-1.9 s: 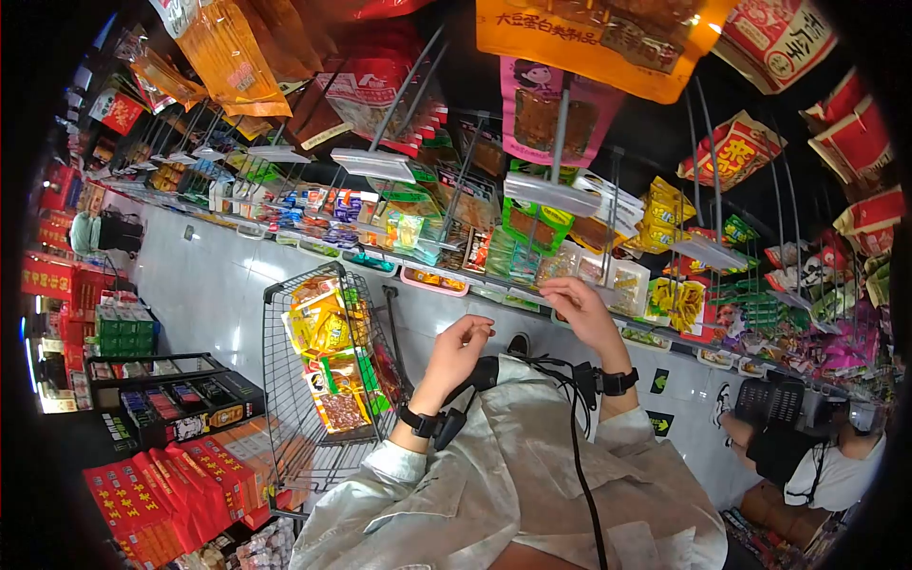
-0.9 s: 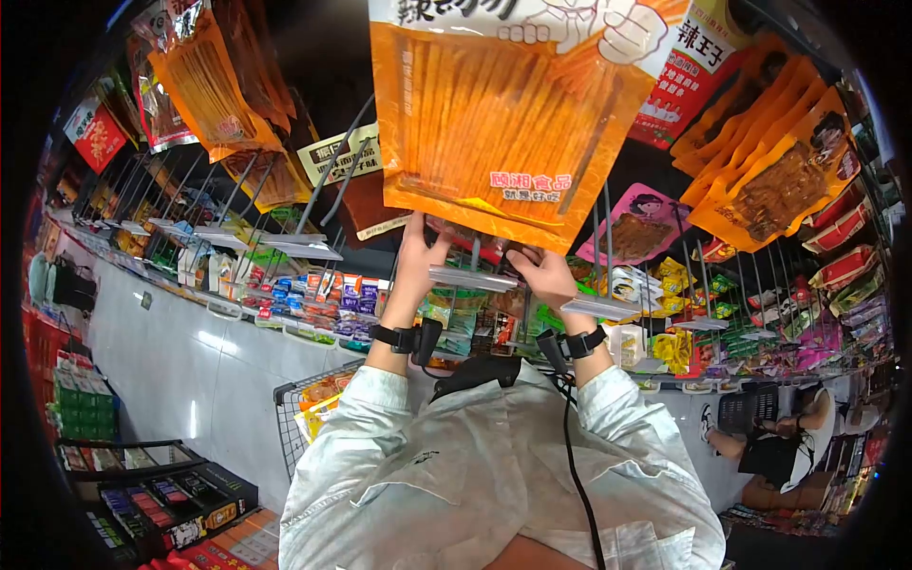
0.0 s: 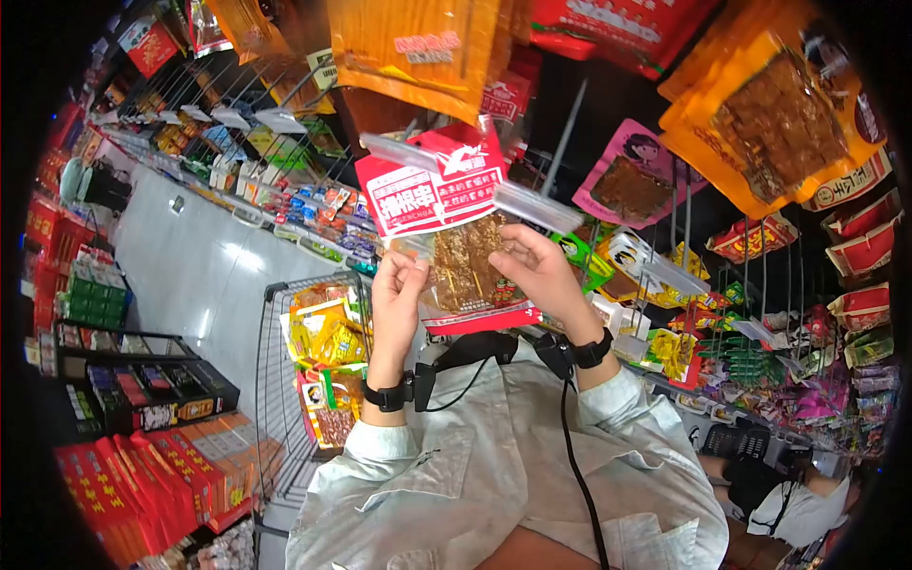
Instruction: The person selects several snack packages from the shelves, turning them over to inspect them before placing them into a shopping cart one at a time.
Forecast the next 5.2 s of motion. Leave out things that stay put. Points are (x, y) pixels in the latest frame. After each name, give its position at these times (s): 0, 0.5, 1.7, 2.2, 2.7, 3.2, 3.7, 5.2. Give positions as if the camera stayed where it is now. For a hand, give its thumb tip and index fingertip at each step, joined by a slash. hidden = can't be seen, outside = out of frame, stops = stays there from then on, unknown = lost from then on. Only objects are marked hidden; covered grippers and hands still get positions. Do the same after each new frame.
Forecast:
red and white skewer snack pack: (452, 235) (444, 318) (360, 364) (319, 400) (335, 402) stops
left hand: (421, 260)/(416, 270) (468, 389)/(440, 379) (327, 432)/(308, 418) (302, 447)/(289, 436) (356, 413)/(354, 400) (446, 412)/(451, 402) (548, 429)/(550, 419) (485, 333)/(488, 326)
right hand: (493, 258)/(491, 235) (506, 354)/(498, 336) (374, 409)/(363, 379) (352, 406)/(341, 392) (413, 396)/(406, 381) (502, 425)/(499, 406) (592, 421)/(586, 407) (595, 310)/(592, 298)

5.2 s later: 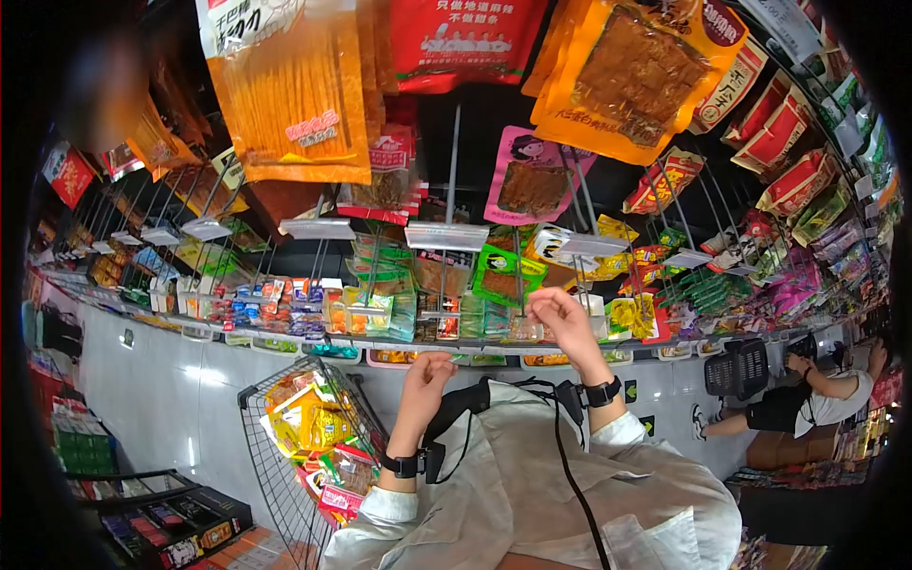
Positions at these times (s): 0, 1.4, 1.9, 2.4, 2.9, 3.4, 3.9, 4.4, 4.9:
orange tofu skewer pack: (637, 71) (629, 73) (646, 92) (709, 148) (609, 261) (536, 288) (479, 368) (436, 400) (415, 483)
left hand: (448, 365)/(449, 358) (580, 162)/(566, 147) (622, 182)/(622, 145) (625, 258)/(634, 217) (553, 322)/(545, 286) (585, 412)/(577, 404) (581, 460)/(574, 458) (544, 525)/(530, 520) outside
right hand: (537, 305)/(530, 297) (660, 195)/(677, 164) (680, 220)/(689, 186) (713, 302)/(753, 264) (632, 351)/(662, 318) (663, 396)/(663, 381) (655, 423)/(654, 413) (624, 506)/(626, 497) outside/(534, 560)

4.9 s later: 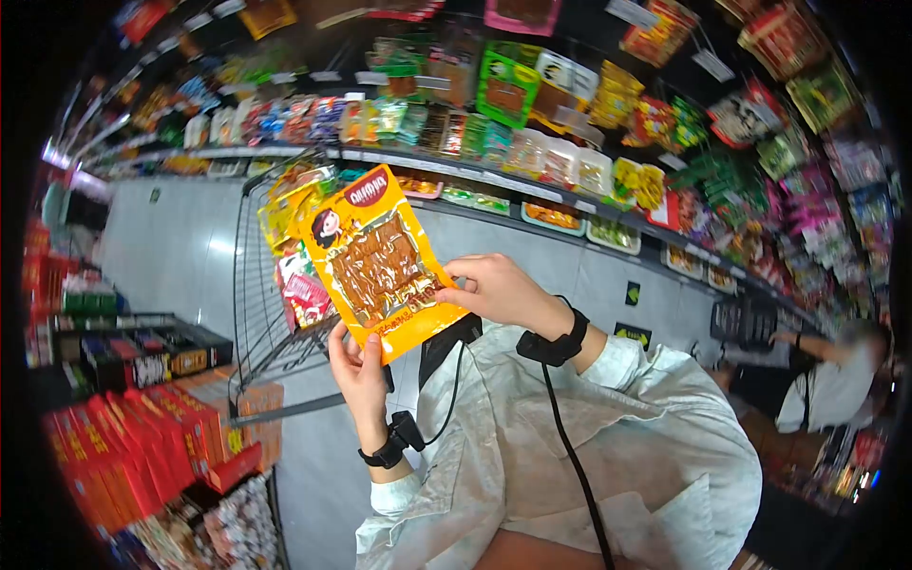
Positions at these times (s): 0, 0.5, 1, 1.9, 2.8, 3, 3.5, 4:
orange tofu skewer pack: (376, 264) (295, 300) (325, 284) stops
left hand: (372, 338)/(350, 320) (309, 358)/(301, 339) (467, 300)/(471, 289) (620, 204)/(615, 197) (455, 86)/(450, 72) (457, 26)/(454, 12) outside outside
right hand: (443, 296)/(447, 285) (417, 325)/(395, 303) (582, 290)/(571, 271) (661, 222)/(651, 209) (569, 36)/(570, 17) outside outside outside

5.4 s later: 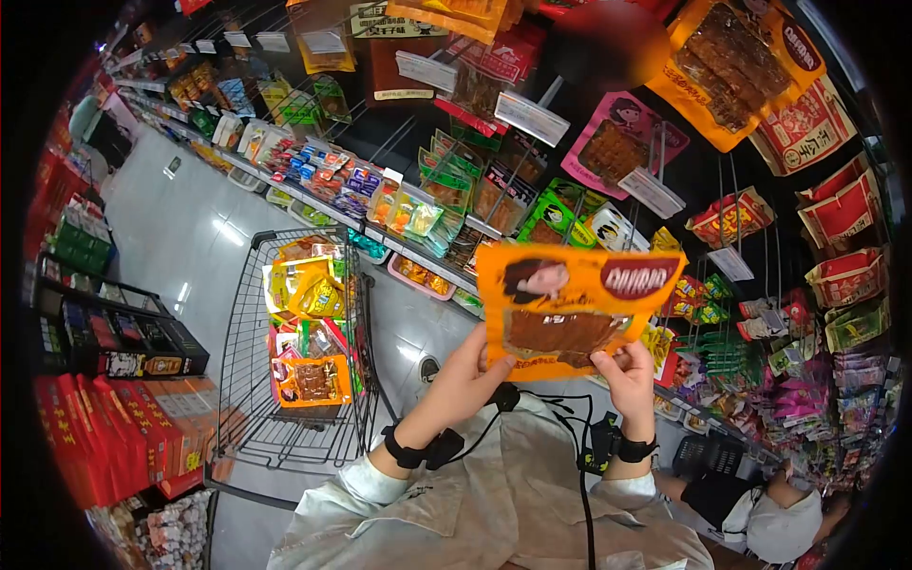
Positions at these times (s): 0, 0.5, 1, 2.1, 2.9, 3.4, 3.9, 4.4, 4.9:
orange tofu skewer pack: (573, 311) (570, 367) (543, 380) (296, 380) stops
left hand: (512, 358)/(512, 327) (569, 428)/(570, 409) (579, 443)/(569, 411) (297, 459)/(316, 437) (574, 425)/(578, 422) (603, 403)/(604, 396) (613, 249)/(615, 239) (670, 103)/(640, 46) (674, 94)/(669, 85)
right hand: (597, 356)/(599, 332) (634, 395)/(633, 383) (620, 407)/(613, 387) (387, 452)/(372, 424) (637, 429)/(636, 414) (651, 402)/(649, 386) (659, 332)/(665, 305) (703, 184)/(746, 173) (716, 158)/(744, 157)

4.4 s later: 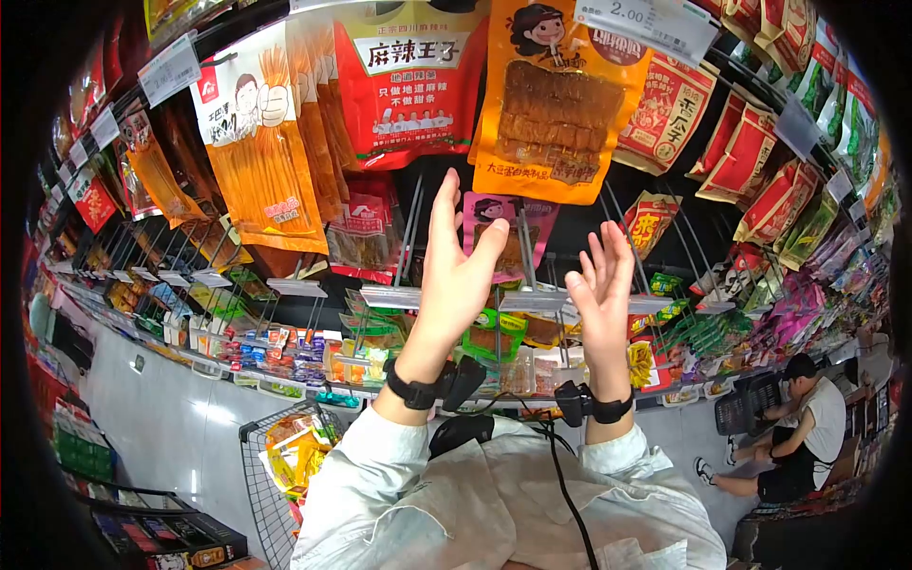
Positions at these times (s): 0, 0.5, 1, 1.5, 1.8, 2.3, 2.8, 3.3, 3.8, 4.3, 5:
orange tofu skewer pack: (556, 103) (559, 113) (558, 133) (586, 163) (615, 191) (586, 295) (528, 426) (547, 434) (461, 474) (452, 509) (329, 537)
left hand: (500, 225)/(453, 174) (507, 198)/(502, 187) (497, 205)/(505, 198) (496, 261)/(500, 241) (493, 329)/(501, 296) (519, 409)/(502, 354) (541, 503)/(534, 492) (568, 523)/(559, 513) outside outside outside
right hand: (570, 276)/(613, 226) (578, 231)/(611, 200) (601, 244)/(612, 209) (626, 301)/(659, 257) (634, 354)/(690, 299) (600, 413)/(620, 368) (599, 469)/(592, 459) (610, 472)/(608, 460) outside/(508, 561) outside outside

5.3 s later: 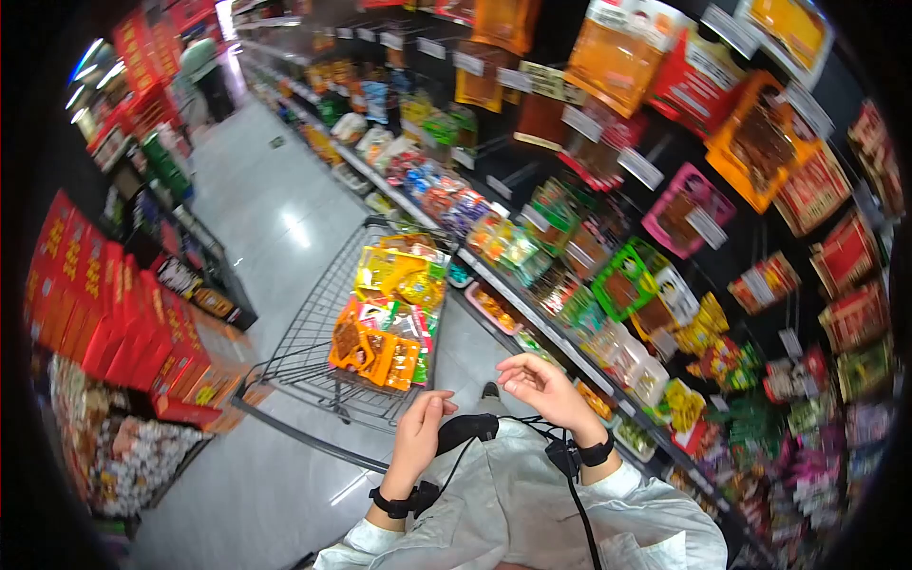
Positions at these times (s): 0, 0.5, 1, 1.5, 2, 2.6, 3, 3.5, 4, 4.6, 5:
orange tofu skewer pack: (762, 141) (762, 141) (762, 141) (762, 141) (762, 141) (762, 141) (762, 141) (761, 144) (769, 162) (778, 172) (762, 186)
left hand: (435, 398)/(450, 396) (513, 435)/(518, 437) (638, 465)/(638, 458) (642, 421)/(642, 416) (613, 277)/(617, 274) (711, 192)/(705, 160) (726, 165)/(710, 145) (734, 159)/(739, 164) (745, 170)/(753, 170) (741, 177)/(747, 179) (711, 197)/(719, 200)
right hand: (509, 386)/(500, 368) (588, 453)/(586, 435) (665, 468)/(662, 456) (666, 430)/(663, 418) (694, 294)/(711, 281) (739, 217)/(763, 223) (749, 210)/(771, 213) (756, 216)/(770, 218) (770, 225)/(782, 221) (768, 245)/(794, 244) (740, 258)/(762, 262)

